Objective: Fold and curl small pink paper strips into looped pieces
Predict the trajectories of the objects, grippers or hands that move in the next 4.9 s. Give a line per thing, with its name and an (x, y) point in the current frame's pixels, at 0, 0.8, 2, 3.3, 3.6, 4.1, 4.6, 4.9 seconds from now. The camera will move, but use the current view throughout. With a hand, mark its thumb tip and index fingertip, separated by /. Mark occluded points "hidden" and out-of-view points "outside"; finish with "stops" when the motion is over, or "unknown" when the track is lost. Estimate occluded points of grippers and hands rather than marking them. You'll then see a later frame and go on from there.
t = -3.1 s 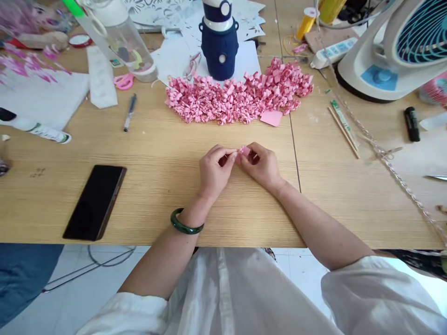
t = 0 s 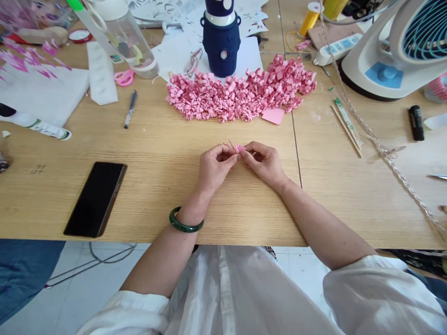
left hand: (245, 153)/(237, 157) (239, 154)/(239, 153) (233, 145)/(226, 131) (176, 176)/(167, 159) (122, 191)/(86, 180) (123, 190)/(80, 178) (122, 191)/(72, 180) (121, 191)/(74, 179)
right hand: (238, 151)/(240, 156) (239, 148)/(243, 156) (245, 143)/(248, 150) (239, 151)/(242, 154) (236, 152)/(242, 155) stops

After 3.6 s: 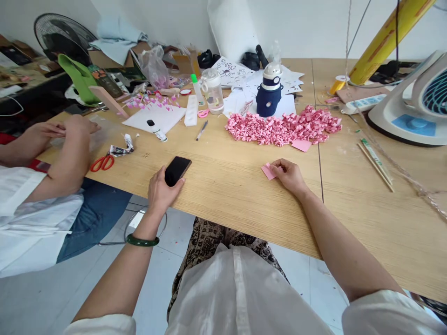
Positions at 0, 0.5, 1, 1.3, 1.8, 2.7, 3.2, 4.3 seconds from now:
left hand: (182, 178)/(164, 166) (181, 178)/(162, 165) (181, 178)/(158, 164) (181, 178)/(160, 164) (184, 181)/(159, 165) (275, 160)/(276, 158) (274, 164)/(276, 163) (273, 162)/(274, 165)
right hand: (268, 165)/(271, 170) (267, 166)/(270, 170) (267, 166)/(271, 170) (267, 165)/(271, 171) (269, 166)/(270, 170) (277, 160)/(278, 164) stops

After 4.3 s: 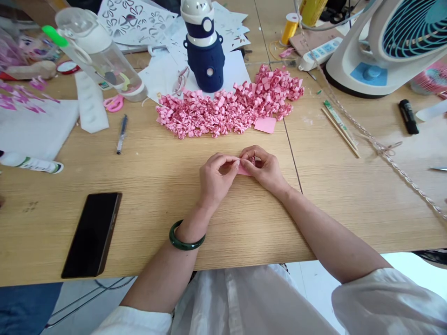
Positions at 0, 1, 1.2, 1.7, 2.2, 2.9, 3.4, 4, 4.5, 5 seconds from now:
small pink paper piece with curled strips: (244, 168) (244, 169) (244, 169) (244, 168) (246, 170) (244, 160) (256, 154) (257, 156) (255, 156) (252, 157)
right hand: (240, 160)/(243, 163) (240, 160)/(245, 164) (239, 160)/(245, 164) (241, 160)/(245, 164) (243, 156)/(241, 162) (243, 152)/(247, 163) (242, 155)/(246, 159) (239, 159)/(245, 161) stops

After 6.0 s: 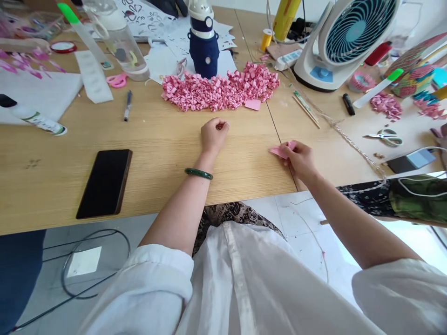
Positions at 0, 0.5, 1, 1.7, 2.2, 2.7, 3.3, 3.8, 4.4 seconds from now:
small pink paper piece with curled strips: (283, 150) (292, 158) (292, 156) (291, 155) (293, 157) (257, 122) (251, 123) (251, 123) (249, 127)
left hand: (226, 124)/(227, 127) (229, 126)/(230, 129) (230, 126)/(229, 130) (228, 125)/(229, 130) (234, 128)/(235, 134) (251, 121)/(254, 121) (245, 124)/(247, 125) (248, 123)/(245, 124) (244, 127)/(244, 128)
right hand: (276, 146)/(284, 152) (288, 154)/(294, 160) (288, 151)/(292, 158) (286, 150)/(290, 155) (289, 153)/(293, 160) (250, 120)/(252, 128) (247, 119)/(248, 125) (245, 121)/(247, 128) (243, 123)/(247, 129)

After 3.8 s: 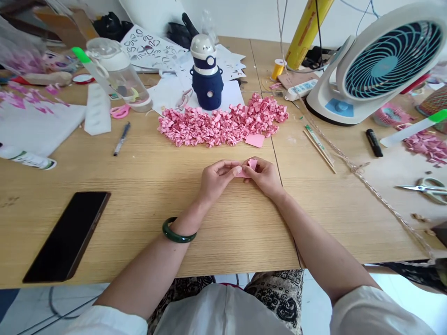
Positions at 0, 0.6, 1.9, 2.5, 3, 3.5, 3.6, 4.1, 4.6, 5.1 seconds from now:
small pink paper piece with curled strips: (247, 167) (245, 170) (255, 280) (245, 285) (244, 290) (243, 290) (245, 287) (247, 292) (249, 299) (248, 294)
left hand: (242, 168)/(241, 166) (239, 169)/(239, 170) (240, 288)/(241, 285) (228, 290)/(230, 288) (225, 291)/(227, 287) (227, 292)/(227, 286) (228, 292)/(228, 286) (229, 296)/(231, 296) (233, 305)/(231, 300) (230, 295)/(229, 297)
right hand: (238, 167)/(243, 170) (237, 168)/(243, 170) (238, 284)/(246, 286) (229, 288)/(236, 289) (226, 294)/(232, 288) (225, 296)/(230, 286) (226, 293)/(231, 286) (226, 300)/(234, 291) (229, 312)/(233, 304) (228, 304)/(232, 297)

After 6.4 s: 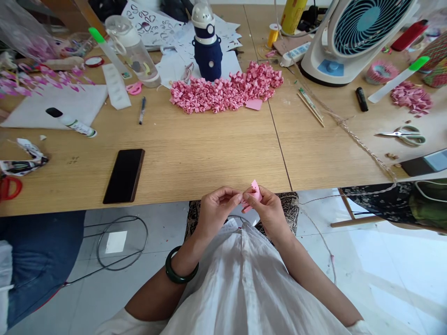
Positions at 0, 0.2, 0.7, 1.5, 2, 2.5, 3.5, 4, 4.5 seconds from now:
small pink paper piece with curled strips: (254, 194) (254, 193) (252, 194) (248, 181) (253, 148) (248, 124) (240, 114) stops
left hand: (243, 195)/(241, 198) (243, 196)/(242, 198) (240, 193)/(242, 194) (237, 181)/(242, 178) (242, 152)/(245, 150) (240, 124)/(239, 125) (232, 114)/(231, 120) (227, 116)/(229, 121) (229, 117)/(230, 119)
right hand: (241, 194)/(245, 199) (242, 193)/(245, 198) (244, 194)/(246, 202) (240, 179)/(242, 180) (242, 146)/(246, 152) (237, 122)/(241, 127) (232, 111)/(234, 119) stops

